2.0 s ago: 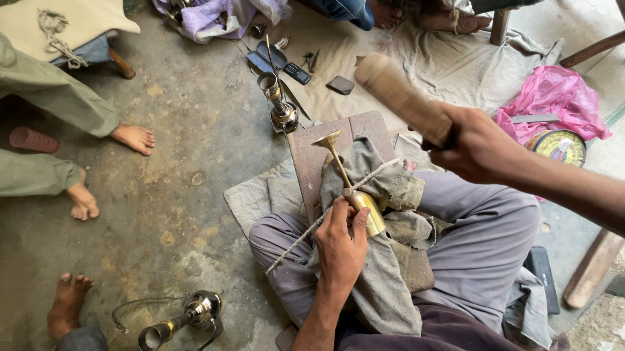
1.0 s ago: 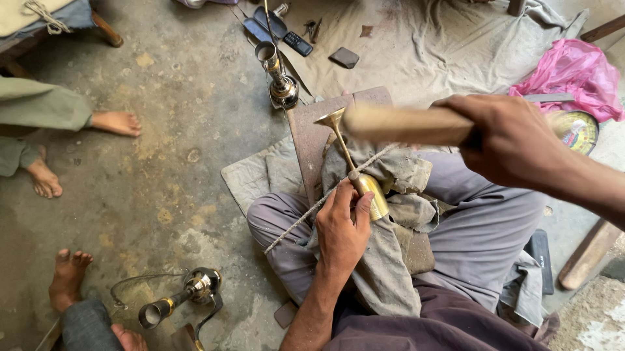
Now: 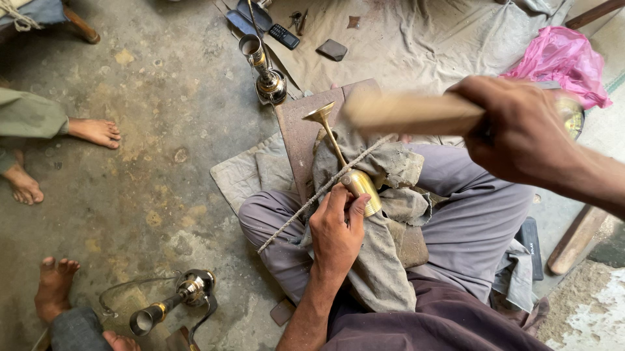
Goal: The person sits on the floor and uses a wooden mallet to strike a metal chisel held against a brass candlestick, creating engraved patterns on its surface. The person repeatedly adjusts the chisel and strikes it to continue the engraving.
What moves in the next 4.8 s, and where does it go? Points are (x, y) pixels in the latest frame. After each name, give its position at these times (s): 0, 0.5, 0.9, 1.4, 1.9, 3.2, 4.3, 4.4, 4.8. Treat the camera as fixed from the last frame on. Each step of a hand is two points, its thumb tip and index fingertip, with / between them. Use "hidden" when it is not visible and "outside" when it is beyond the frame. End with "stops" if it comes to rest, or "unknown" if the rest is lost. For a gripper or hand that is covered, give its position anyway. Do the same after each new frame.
wooden mallet stick: (457, 113) (445, 107) (449, 103) (470, 139) (473, 129) (463, 126) (466, 117) (455, 98) (468, 68)
right hand: (466, 125)/(455, 104) (467, 132)/(456, 112) (463, 133)/(467, 121) (482, 144)/(477, 133) (490, 130)/(465, 99) (483, 117)/(448, 107) (484, 126)/(475, 88) (480, 116)/(472, 73) (467, 131)/(477, 73)

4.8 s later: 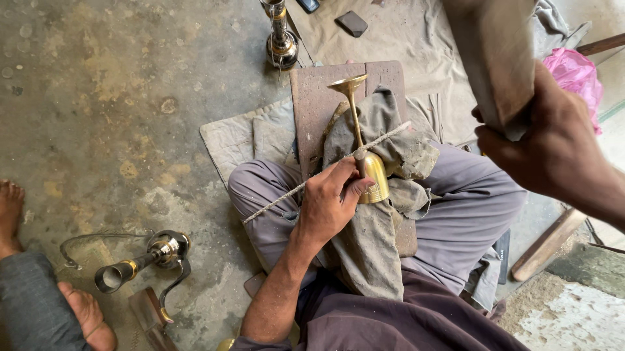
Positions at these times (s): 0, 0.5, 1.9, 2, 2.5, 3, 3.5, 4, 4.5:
wooden mallet stick: (498, 68) (483, 118) (486, 133) (481, 139) (464, 125) (446, 115) (432, 118) (446, 124) (429, 122)
small metal chisel: (361, 163) (364, 167) (365, 169) (364, 167) (350, 158) (354, 153) (356, 152) (356, 157) (355, 158)
left hand: (375, 182)/(362, 167) (376, 184)/(369, 163) (375, 185)/(368, 164) (374, 185)/(368, 166) (367, 172)/(356, 162) (371, 167)/(356, 159) (373, 171)/(358, 159) stops
right hand: (482, 133)/(505, 76) (489, 119)/(486, 100) (508, 139)/(496, 112) (507, 145)/(497, 127) (485, 160)/(514, 137) (473, 117)/(461, 104) (473, 119)/(466, 110) (465, 114)/(468, 119) (458, 112)/(463, 115)

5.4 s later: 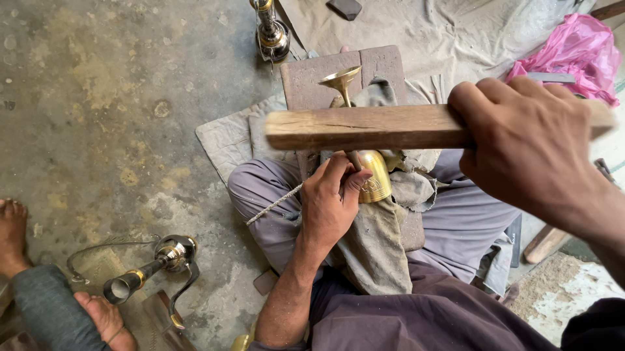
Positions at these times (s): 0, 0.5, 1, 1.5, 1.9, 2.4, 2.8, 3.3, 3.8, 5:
wooden mallet stick: (437, 126) (423, 108) (374, 107) (370, 117) (372, 114) (392, 119) (359, 118) (412, 131) (379, 98) (538, 119)
small metal chisel: (354, 162) (343, 175) (334, 172) (334, 170) (334, 173) (335, 175) (333, 172) (337, 176) (343, 174) (368, 171)
left hand: (372, 171)/(354, 165) (361, 184)/(350, 174) (356, 181)/(344, 172) (356, 179)/(345, 171) (356, 181)/(346, 174) (357, 182)/(346, 174) (356, 181)/(345, 175) (353, 184)/(344, 176) (361, 184)/(351, 173) (364, 181)/(369, 163)
right hand: (479, 123)/(474, 112) (473, 108)/(460, 88) (423, 105)/(411, 90) (422, 106)/(416, 102) (411, 103)/(411, 96) (414, 108)/(411, 98) (414, 110)/(412, 105) (424, 122)/(433, 112) (439, 130)/(443, 98) (468, 171)/(481, 166)

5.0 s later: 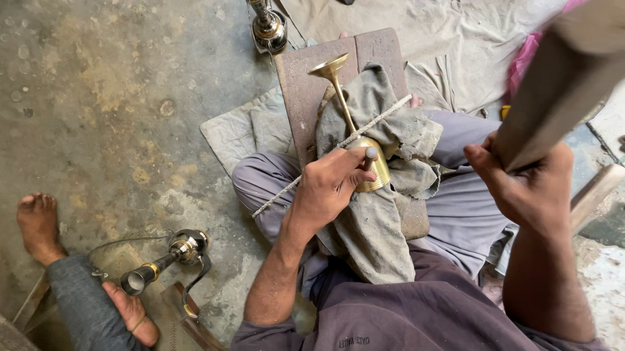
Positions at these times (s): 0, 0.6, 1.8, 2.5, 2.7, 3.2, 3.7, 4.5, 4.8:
wooden mallet stick: (547, 98) (461, 141) (525, 169) (530, 178) (527, 176) (566, 45) (428, 96) (401, 137) (438, 125)
small metal chisel: (369, 160) (378, 161) (294, 216) (306, 213) (321, 178) (349, 141) (348, 162) hidden hidden
left hand: (366, 171)/(370, 152) (356, 170)/(374, 152) (309, 215)/(300, 208) (323, 213)/(314, 203) (335, 180)/(319, 169) (371, 147)/(358, 139) (365, 160)/(358, 161) (366, 171)/(357, 175) (369, 176)/(361, 170)
right hand: (473, 155)/(488, 150) (477, 166)/(497, 146) (482, 177)/(487, 183) (489, 188)/(488, 177) (487, 184)/(489, 178) (578, 102)/(609, 59) (447, 94)/(444, 63) (437, 131)/(409, 87) (459, 119)/(441, 85)

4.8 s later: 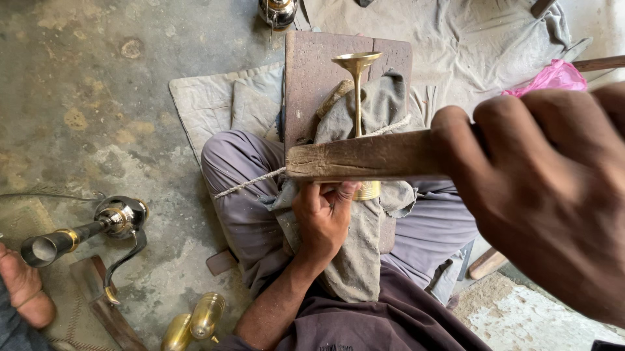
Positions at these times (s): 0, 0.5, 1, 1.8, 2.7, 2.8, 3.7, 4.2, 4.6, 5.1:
wooden mallet stick: (444, 153) (413, 161) (420, 180) (440, 177) (482, 187) (492, 165) (481, 155) (474, 130) (462, 100) (460, 117)
small metal chisel: hidden hidden hidden hidden (296, 170) (311, 165) (357, 170) (336, 172) stops
left hand: (349, 184)/(342, 177) (342, 190)/(342, 191) (351, 186)/(332, 174) (346, 195)/(337, 181) (320, 173)/(311, 165) (334, 172)/(321, 161) (368, 179)/(360, 164) (354, 181)/(344, 173) stops
right hand: (464, 153)/(459, 116) (458, 157)/(450, 107) (464, 173)/(460, 125) (478, 172)/(466, 130) (516, 186)/(510, 146) (515, 177)/(517, 139) (500, 155)/(497, 143) (469, 155)/(485, 118) (481, 124)/(482, 98) (482, 129)/(473, 88)

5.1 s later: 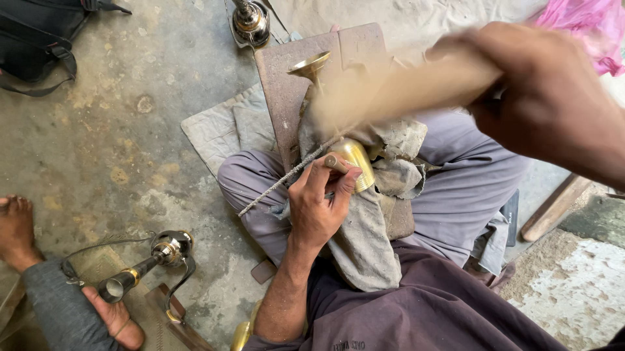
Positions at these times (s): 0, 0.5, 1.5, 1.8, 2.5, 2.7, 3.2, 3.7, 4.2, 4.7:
wooden mallet stick: (439, 83) (471, 97) (499, 107) (513, 116) (484, 141) (511, 141) (493, 187) (479, 210) (498, 172) (523, 163)
small metal chisel: (340, 166) (343, 164) (377, 149) (379, 148) (377, 147) (379, 145) (378, 165) (367, 176) (366, 153) (380, 159)
left hand: (357, 172)/(348, 166) (358, 171)/(347, 165) (365, 165)/(378, 140) (370, 169)/(373, 146) (372, 163)/(378, 132) (363, 160)/(378, 136) (354, 169)/(377, 161) (341, 173)/(371, 168) (346, 162)/(367, 141) (359, 166)/(381, 151)
right hand: (468, 89)/(443, 50) (482, 84)/(458, 57) (476, 136)/(487, 116) (488, 144)/(505, 127) (492, 188)/(509, 136) (478, 195)/(502, 158) (445, 214)/(477, 191) (444, 210)/(479, 193) (472, 202)/(511, 171) (482, 198)/(523, 171)

